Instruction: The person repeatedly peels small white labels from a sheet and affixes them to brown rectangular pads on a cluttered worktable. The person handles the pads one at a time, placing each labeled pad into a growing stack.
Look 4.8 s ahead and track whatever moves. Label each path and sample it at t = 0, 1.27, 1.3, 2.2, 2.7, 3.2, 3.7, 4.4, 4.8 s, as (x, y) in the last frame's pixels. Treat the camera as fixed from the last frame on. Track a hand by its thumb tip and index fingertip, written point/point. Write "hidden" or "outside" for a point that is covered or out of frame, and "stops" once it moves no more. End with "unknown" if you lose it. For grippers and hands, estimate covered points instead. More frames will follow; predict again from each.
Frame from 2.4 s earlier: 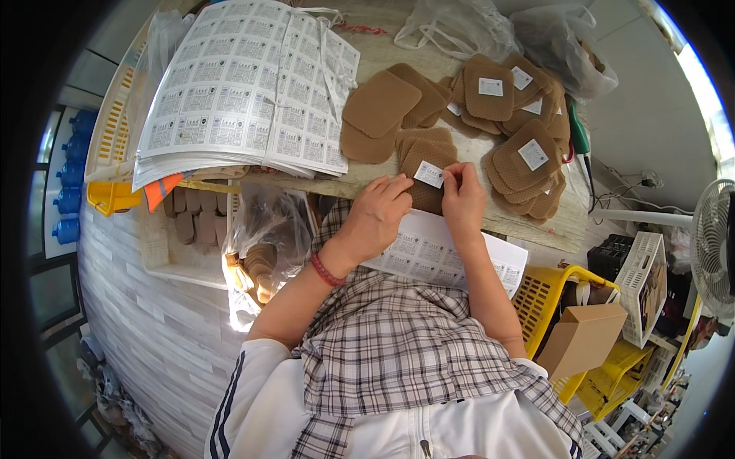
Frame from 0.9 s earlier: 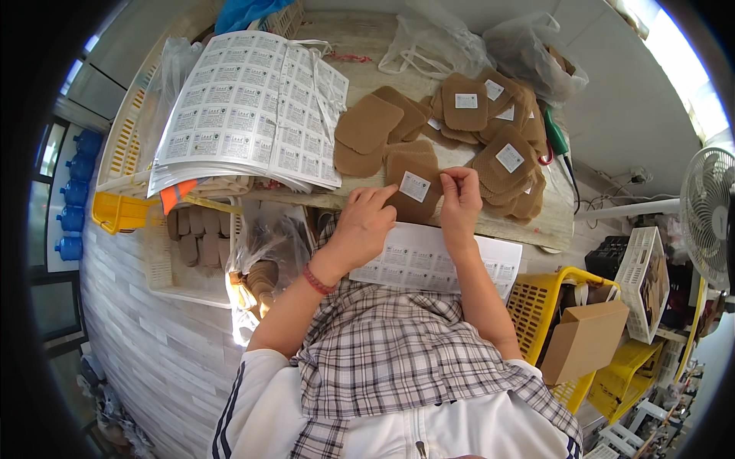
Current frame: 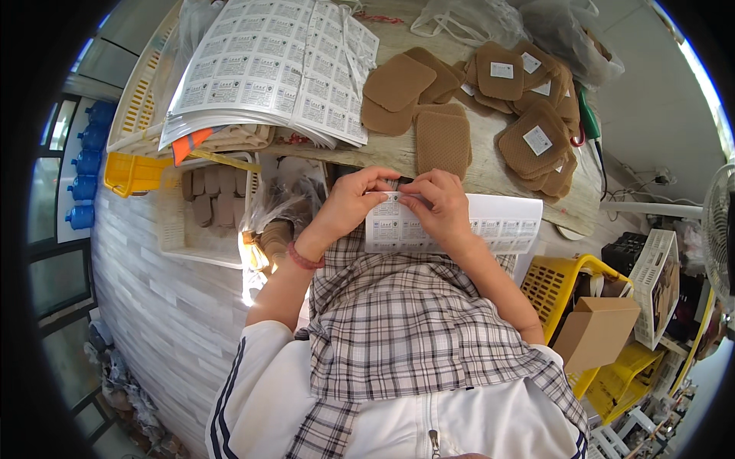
brown rectangular pad: (441, 145) (441, 145) (441, 145) (441, 145) (441, 145) (441, 145) (448, 144) (548, 133) (548, 133)
white label sheet: (454, 224) (461, 227) (461, 227) (461, 227) (461, 227) (461, 227) (461, 227) (451, 219) (420, 215)
small white label: (386, 203) (457, 155) (459, 150) (446, 145) (444, 146) (444, 144) (449, 139) (555, 130) (555, 130)
left hand: (384, 196)/(397, 177) (416, 182)/(417, 178) (417, 181)/(419, 177) (419, 181)/(424, 176) (422, 181)/(426, 176) (424, 178)/(423, 177) (427, 178)/(423, 179) (393, 181)/(392, 179) (341, 187)/(340, 169)
right hand: (405, 199)/(407, 191) (473, 154)/(473, 155) (472, 149)/(473, 150) (459, 140)/(463, 139) (457, 141)/(461, 137) (463, 137)/(465, 126) (467, 131)/(473, 129) (555, 193)/(573, 177) (500, 226)/(516, 202)

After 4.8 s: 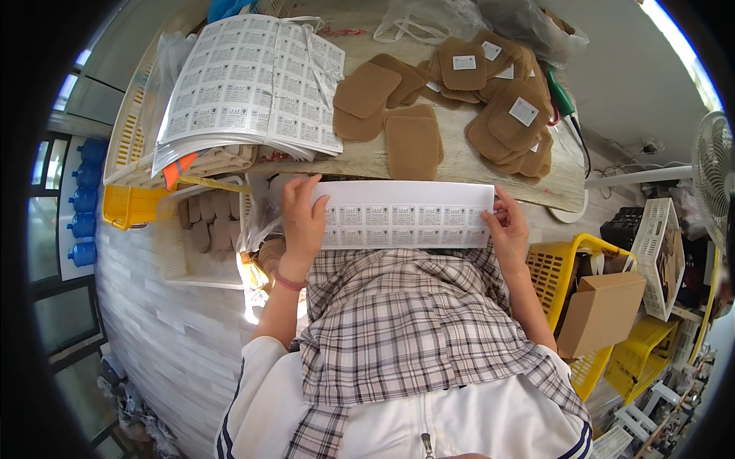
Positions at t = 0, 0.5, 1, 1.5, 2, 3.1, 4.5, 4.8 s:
white label sheet: (404, 215) (399, 218) (393, 234) (383, 231) (378, 233) (367, 244) (361, 233) (364, 233)
left hand: (324, 197)/(320, 180) (317, 226)/(314, 215) (307, 236)/(306, 228) (406, 213)/(407, 201) (408, 206)/(399, 209) (273, 236)/(270, 233) (400, 207)/(402, 201) (404, 205)/(404, 203)
right hand: (484, 215)/(497, 189) (479, 221)/(478, 203) (478, 219)/(485, 213) (458, 210)/(464, 211) (423, 213)/(426, 205) (409, 223)/(418, 219) (443, 205)/(442, 197) (445, 205)/(442, 198)

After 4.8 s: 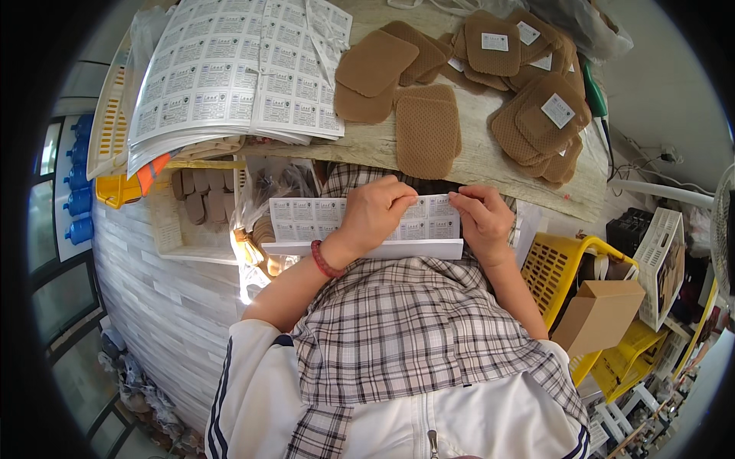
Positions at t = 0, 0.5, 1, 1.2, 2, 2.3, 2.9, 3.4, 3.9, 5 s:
brown rectangular pad: (425, 138) (425, 138) (425, 138) (425, 138) (425, 138) (425, 138) (425, 138) (425, 138) (425, 138) (436, 127)
white label sheet: (365, 225) (365, 223) (356, 200) stops
small white label: (443, 205) (442, 214) (436, 131) (435, 130) (435, 129) (439, 130) (436, 130) (434, 127) (432, 128) (440, 121)
left hand: (412, 199)/(411, 196) (412, 191)/(409, 189) (416, 184)/(417, 178) (415, 182)/(417, 177) (414, 181)/(418, 176) (413, 182)/(418, 176) (414, 181)/(419, 175) (415, 181)/(418, 176) (418, 180)/(421, 179) (421, 182)/(415, 180)
right hand: (457, 201)/(455, 195) (457, 208)/(461, 206) (448, 121)/(449, 121) (447, 119)/(449, 120) (446, 118)/(448, 117) (449, 118)/(450, 119) (447, 119)/(450, 120) (445, 117)/(448, 117) (442, 122)/(446, 109) (464, 115)/(466, 116)

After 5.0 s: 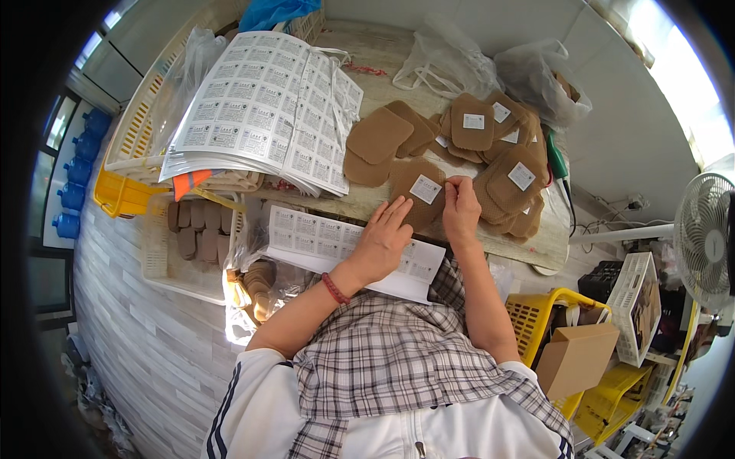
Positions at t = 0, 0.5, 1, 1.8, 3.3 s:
brown rectangular pad: (421, 194) (485, 193) (506, 184) stops
brown rectangular pad: (400, 173) (400, 173) (427, 189) (416, 196) (420, 199)
white label sheet: (350, 250) (350, 250) (354, 262) (347, 271) (362, 248)
small white label: (425, 189) (492, 186) (510, 180) stops
small white label: hidden hidden hidden (413, 259) (440, 198)
left hand: (408, 239)/(403, 238) (405, 244)/(405, 237) (406, 247)/(402, 245) (377, 246)/(376, 243) (403, 240)/(405, 237)
right hand: (445, 184)/(447, 185) (518, 181)/(521, 176) (445, 202)/(441, 193) (415, 254)/(417, 251) (454, 192)/(453, 194)

